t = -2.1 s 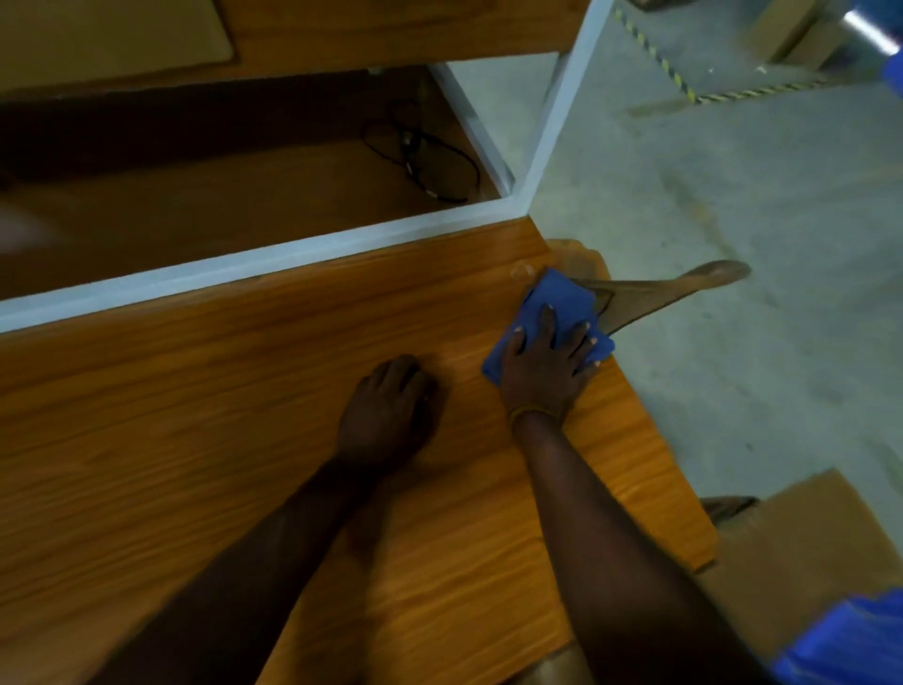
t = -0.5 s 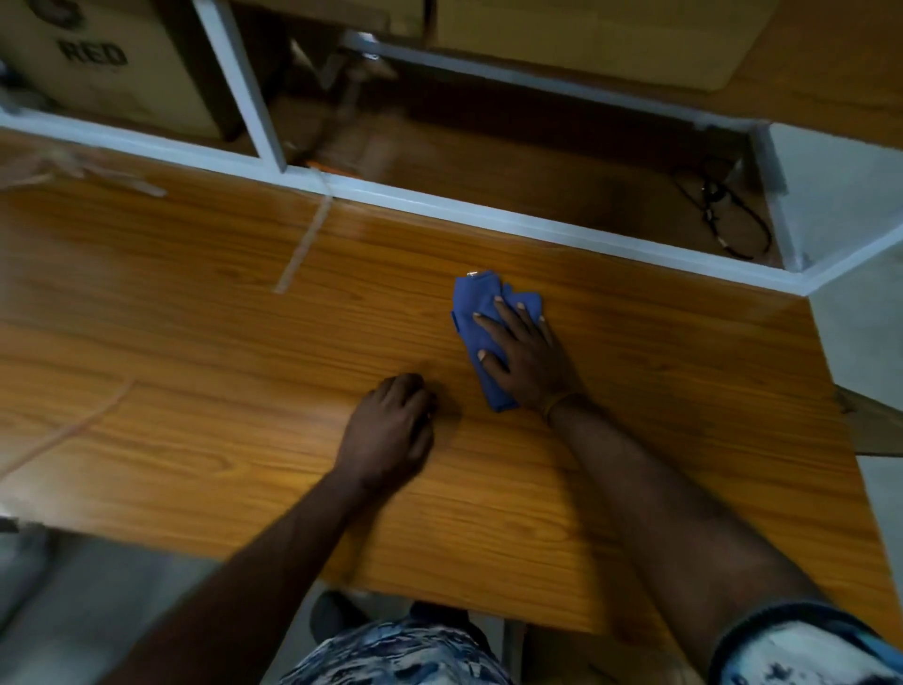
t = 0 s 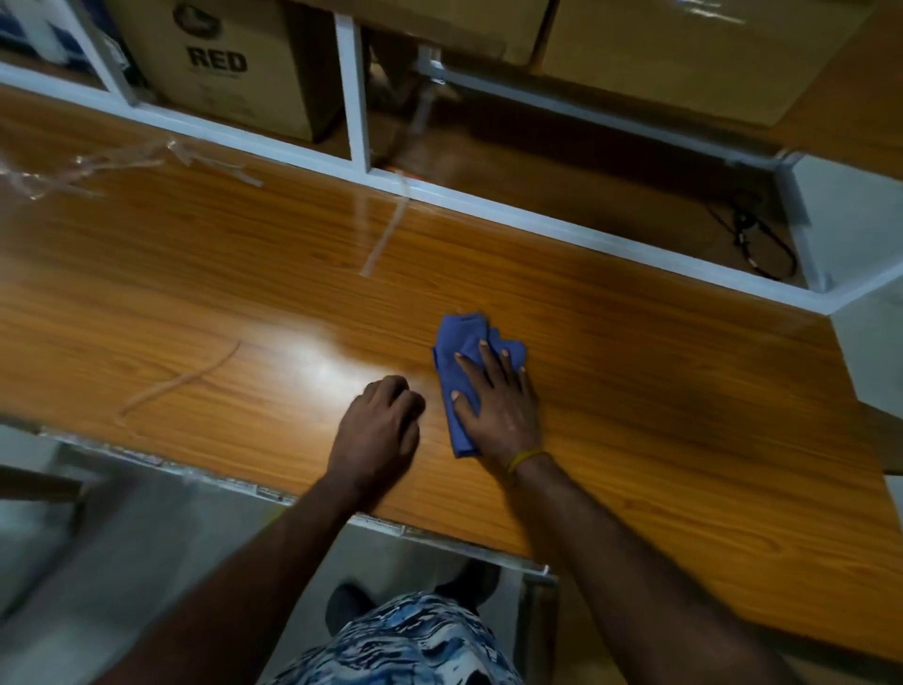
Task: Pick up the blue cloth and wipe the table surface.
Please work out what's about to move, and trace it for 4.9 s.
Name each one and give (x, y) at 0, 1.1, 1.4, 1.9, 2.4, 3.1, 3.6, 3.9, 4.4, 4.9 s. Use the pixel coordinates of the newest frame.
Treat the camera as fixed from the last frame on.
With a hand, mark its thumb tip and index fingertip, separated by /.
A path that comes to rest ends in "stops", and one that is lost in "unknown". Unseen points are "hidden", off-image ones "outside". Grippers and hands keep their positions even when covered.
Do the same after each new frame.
blue cloth: (473, 374) (484, 296) (459, 243) (389, 234) (327, 291) (276, 332) (275, 332) (270, 339) (169, 373) (112, 400)
straight clear plastic strip: (385, 236) (385, 236) (385, 236) (356, 263) (280, 324) (222, 366) (212, 361) (212, 366) (90, 406) (11, 370)
long bent plastic strip: (181, 381) (181, 381) (181, 381) (181, 381) (181, 381) (153, 396) (151, 394) (154, 396) (108, 440) hidden
left hand: (412, 421)/(413, 410) (387, 366)/(383, 346) (387, 325)/(381, 319) (372, 336)/(366, 330) (317, 391)/(322, 381) (270, 432)/(282, 425) (314, 338)/(293, 316) (315, 332)/(290, 310) (212, 359)/(162, 346) (154, 376)/(119, 373)
right hand: (456, 394)/(463, 354) (458, 303)/(485, 287) (437, 258)/(455, 238) (384, 254)/(378, 226) (313, 316)/(310, 282) (259, 355)/(259, 313) (369, 356)/(364, 340) (363, 360)/(350, 336) (308, 353)/(293, 325) (274, 353)/(257, 322)

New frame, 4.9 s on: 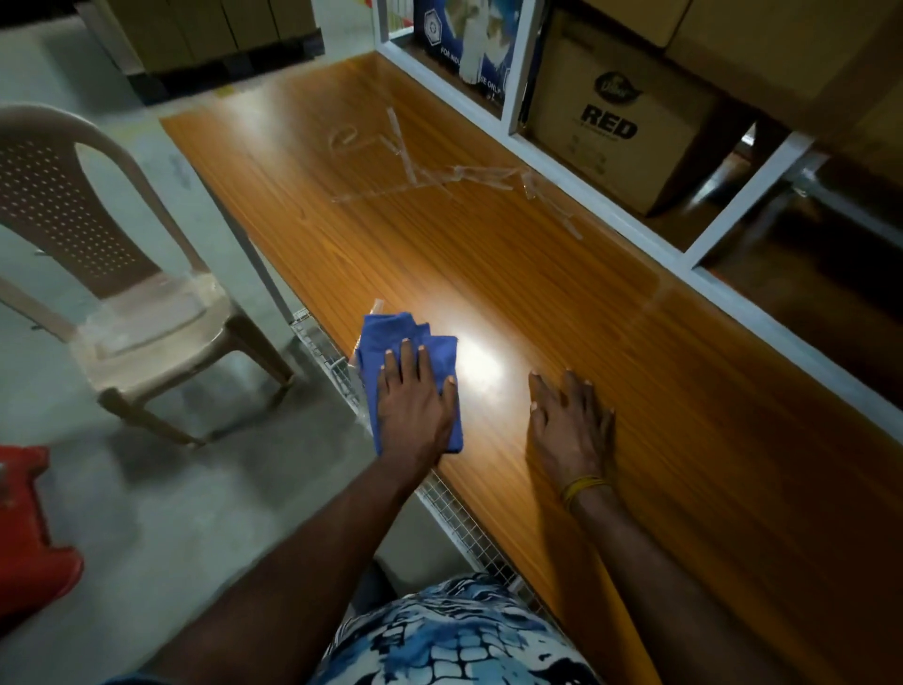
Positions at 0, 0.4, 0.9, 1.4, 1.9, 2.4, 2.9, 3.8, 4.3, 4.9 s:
blue cloth: (408, 379) (403, 405) (424, 357) (419, 350) (456, 349) (451, 355) (434, 363) (442, 380) (445, 378) (464, 378)
short clear plastic strip: hidden hidden hidden hidden hidden hidden hidden (456, 312) (454, 313) (453, 286)
left hand: (447, 380)/(417, 357) (434, 411)/(408, 376) (449, 360)/(434, 319) (446, 354)/(428, 317) (477, 358)/(477, 319) (460, 374)/(474, 335) (435, 383)/(467, 352) (444, 403)/(474, 371) (445, 402)/(475, 370) (475, 395)/(495, 357)
right hand: (540, 409)/(537, 372) (529, 403)/(533, 364) (524, 400)/(529, 364) (525, 386)/(529, 352) (523, 369)/(525, 337) (495, 298)/(494, 295) (453, 289)/(453, 293) (451, 298)/(454, 295) (453, 299)/(458, 302) (502, 244)/(505, 237)

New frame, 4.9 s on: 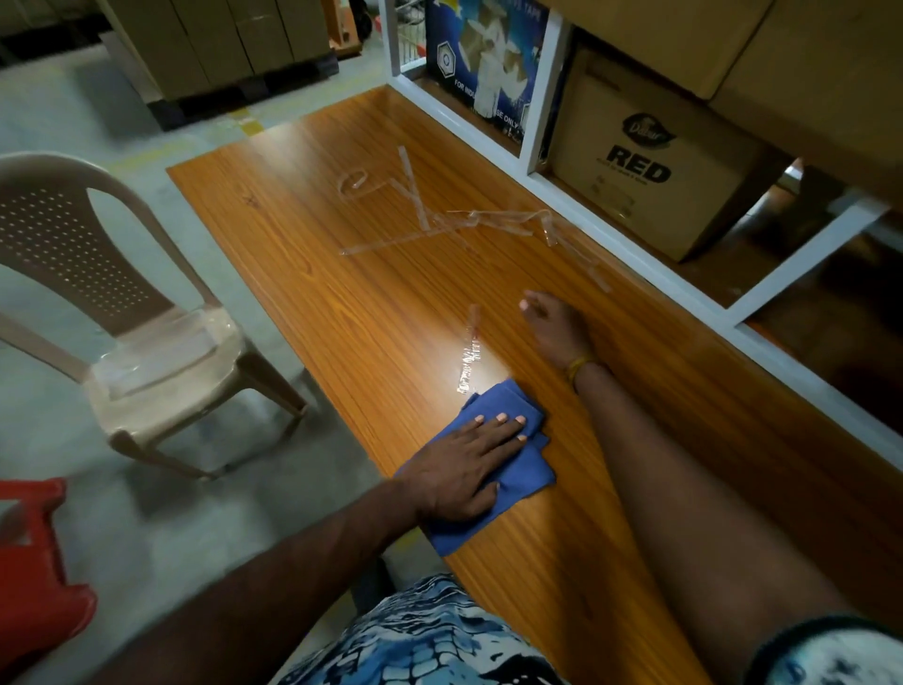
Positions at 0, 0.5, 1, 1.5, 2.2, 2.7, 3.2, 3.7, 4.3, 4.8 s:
blue cloth: (483, 460) (502, 364) (402, 412) (492, 367) (590, 313) (558, 253) (455, 229) (385, 273) (332, 364) (359, 402)
short clear plastic strip: (470, 350) (457, 343) (333, 403) (333, 397) hidden hidden hidden hidden hidden hidden
tangle of clear plastic strips: (483, 220) (483, 220) (483, 220) (483, 220) (483, 220) (473, 215) (404, 229) (326, 257) (272, 315) (281, 291)
flat clear plastic strip: (413, 188) (413, 188) (413, 188) (413, 188) (413, 188) (413, 188) (405, 182) (400, 187) (393, 195) (393, 195)
left hand: (495, 482)/(517, 435) (521, 372)/(514, 339) (424, 405)/(395, 380) (512, 373)/(511, 337) (592, 325)/(609, 306) (572, 260)/(577, 238) (472, 225)/(460, 205) (401, 263)/(381, 242) (354, 351)/(315, 338) (385, 383)/(345, 369)
right hand: (523, 307)/(525, 295) (555, 428)/(556, 395) (533, 404)/(530, 372) (542, 398)/(546, 369) (590, 377)/(601, 347) (592, 315)/(603, 286) (525, 277)/(530, 253) (466, 309)/(466, 281) (444, 359)/(440, 328) (445, 381)/(438, 347)

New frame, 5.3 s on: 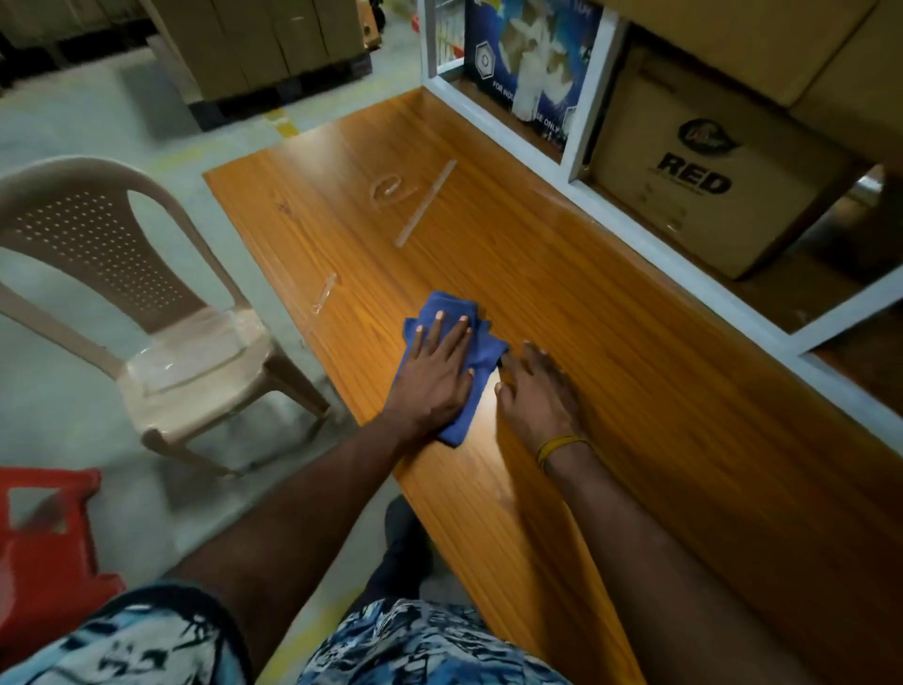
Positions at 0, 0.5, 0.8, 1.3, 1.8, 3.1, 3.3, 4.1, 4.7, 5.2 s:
blue cloth: (451, 362) (513, 284) (548, 247) (549, 224) (453, 187) (332, 347) (357, 350) (506, 237) (471, 163) (410, 146)
thin clear plastic strip: hidden hidden hidden hidden hidden (468, 178) (468, 178) (468, 178) (408, 132) (376, 131)
left hand: (470, 369)/(465, 328) (522, 295)/(536, 269) (549, 261)/(574, 240) (557, 226)/(575, 208) (470, 182)/(461, 162) (348, 338)/(322, 308) (378, 348)/(370, 309) (511, 247)/(529, 225) (488, 162)/(486, 144) (423, 140)/(410, 122)
right hand: (504, 386)/(505, 353) (542, 326)/(545, 302) (559, 291)/(563, 269) (561, 266)/(565, 234) (515, 242)/(523, 215) (410, 370)/(407, 333) (421, 370)/(423, 335) (509, 287)/(522, 265) (486, 204)/(492, 184) (458, 187)/(461, 164)

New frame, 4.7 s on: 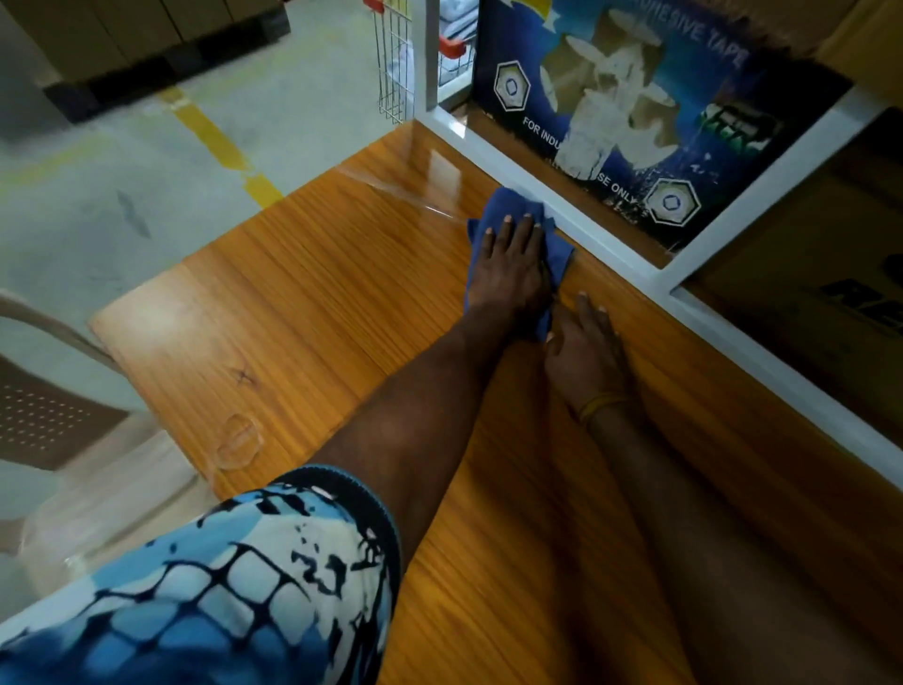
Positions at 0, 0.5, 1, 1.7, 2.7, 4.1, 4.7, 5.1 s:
blue cloth: (515, 258) (420, 235) (296, 328) (274, 566) (169, 375) (241, 307) (387, 186) (430, 206)
thin clear plastic strip: (402, 195) (353, 195) hidden hidden hidden hidden hidden hidden
left hand: (544, 262)/(533, 227) (441, 228)/(415, 198) (311, 320)/(275, 295) (295, 549)/(238, 518) (192, 363)/(154, 326) (268, 310)/(247, 263) (409, 192)/(411, 154) (424, 224)/(458, 199)
right hand: (554, 334)/(555, 296) (504, 303)/(502, 263) (448, 362)/(437, 321) (434, 569)/(412, 513) (336, 463)/(323, 410) (308, 430)/(319, 379) (367, 302)/(390, 266) (377, 288)/(408, 253)

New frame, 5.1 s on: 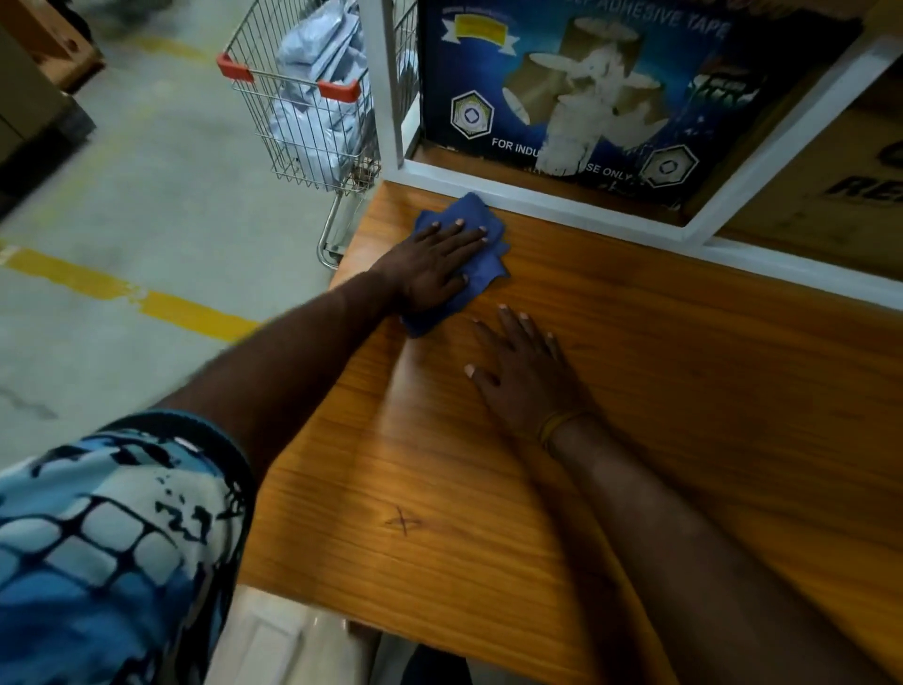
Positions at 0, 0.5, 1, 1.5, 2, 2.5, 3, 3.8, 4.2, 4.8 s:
blue cloth: (456, 258) (426, 415) (448, 553) (461, 464) (490, 297) (560, 285) (569, 476) (595, 523) (592, 382) (639, 293)
left hand: (462, 279)/(476, 240) (434, 439)/(458, 389) (482, 548)/(452, 488) (492, 453)/(447, 415) (518, 290)/(482, 258) (569, 304)/(576, 265) (585, 501)/(599, 446) (631, 509)/(582, 470) (622, 374)/(584, 339) (672, 296)/(654, 257)
right hand: (470, 363)/(476, 315) (515, 465)/(519, 402) (582, 605)/(580, 527) (579, 546)/(577, 477) (575, 431)/(573, 375) (586, 423)/(580, 371) (673, 554)/(665, 484) (744, 616)/(732, 543) (713, 492)/(705, 433) (718, 446)/(710, 391)

